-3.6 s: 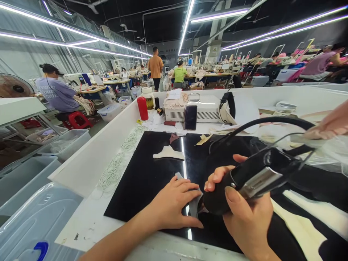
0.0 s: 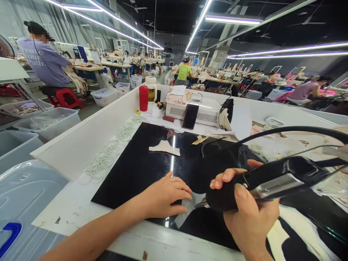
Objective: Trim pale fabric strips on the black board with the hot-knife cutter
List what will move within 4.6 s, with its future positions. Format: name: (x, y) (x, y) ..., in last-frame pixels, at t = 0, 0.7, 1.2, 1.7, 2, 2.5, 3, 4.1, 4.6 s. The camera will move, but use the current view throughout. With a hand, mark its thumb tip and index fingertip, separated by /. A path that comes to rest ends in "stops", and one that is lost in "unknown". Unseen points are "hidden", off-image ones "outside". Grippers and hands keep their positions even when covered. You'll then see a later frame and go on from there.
black hot-knife cutter: (264, 185) (262, 189) (263, 198) (282, 196) (279, 187) (273, 186) (276, 186) (284, 178) (299, 174)
left hand: (187, 214)/(194, 204) (186, 230)/(196, 211) (186, 233)/(198, 210) (187, 234)/(192, 214) (189, 230)/(198, 209) (188, 232)/(197, 209) (188, 231)/(197, 209) (184, 204)/(191, 189) (178, 194)/(180, 192)
right hand: (231, 179)/(247, 162) (230, 185)/(246, 166) (234, 197)/(243, 171) (246, 189)/(260, 168) (252, 179)/(273, 164) (244, 180)/(261, 165) (248, 180)/(267, 165) (255, 174)/(270, 163) unknown

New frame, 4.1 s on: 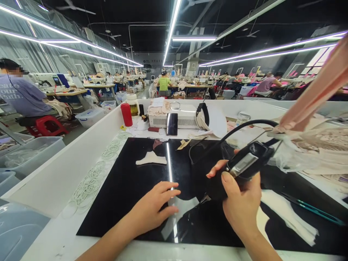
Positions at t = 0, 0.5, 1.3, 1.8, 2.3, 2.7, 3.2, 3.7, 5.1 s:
black hot-knife cutter: (242, 168) (256, 161) stops
sheer pale fabric piece: (179, 212) (180, 205) (158, 182) (151, 158) stops
sheer pale fabric piece: (262, 221) (262, 221) (262, 221) (262, 221) (262, 221) (262, 221) (262, 221) (269, 220) (244, 226)
left hand: (176, 214)/(181, 197) (170, 205)/(172, 202) (160, 180)/(157, 170) (149, 156)/(148, 156) (148, 160)/(147, 159) (146, 164)/(146, 165) (194, 209)/(196, 211) (239, 242)/(242, 224) (211, 193)/(223, 225)

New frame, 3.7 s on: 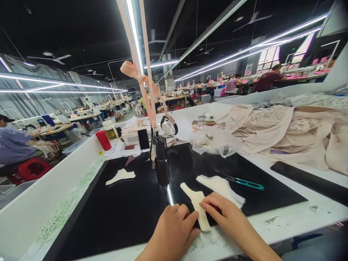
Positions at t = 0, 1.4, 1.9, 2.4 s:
sheer pale fabric piece: (197, 201) (158, 206) (120, 217) (119, 220)
left hand: (197, 232)/(197, 214) (153, 191)/(171, 217) (134, 206)/(139, 208) (129, 208)/(130, 213)

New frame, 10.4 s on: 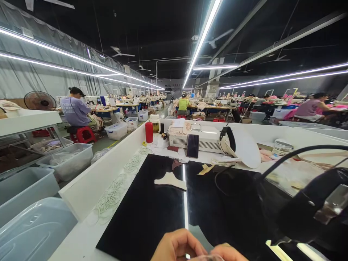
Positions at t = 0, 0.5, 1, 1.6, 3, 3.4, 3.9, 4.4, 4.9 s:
black hot-knife cutter: (318, 209) (318, 209) (318, 209) (318, 209) (318, 209) (318, 209) (318, 209) (308, 203) (233, 185)
sheer pale fabric piece: hidden outside (202, 247) (199, 245) (199, 247) (199, 245) (205, 244) (210, 251) (211, 253)

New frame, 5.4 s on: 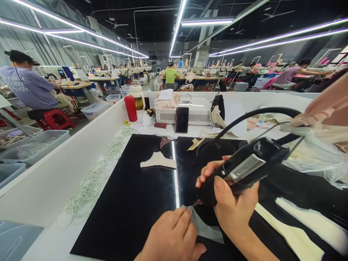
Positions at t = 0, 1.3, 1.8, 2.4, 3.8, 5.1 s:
black hot-knife cutter: (243, 170) (230, 169) (272, 188) (333, 214) (326, 211) (328, 213)
sheer pale fabric piece: (201, 226) (201, 225) (200, 223) (205, 225) (215, 234) (215, 231)
left hand: (207, 240)/(194, 223) (207, 237)/(195, 224) (202, 243)/(195, 223) (201, 235)/(200, 230) (216, 233)/(212, 243) (213, 232)/(214, 236)
right hand: (213, 173)/(227, 162) (206, 172)/(216, 162) (241, 193)/(248, 175) (284, 219)/(288, 193) (279, 218)/(283, 195) (276, 212)/(284, 194)

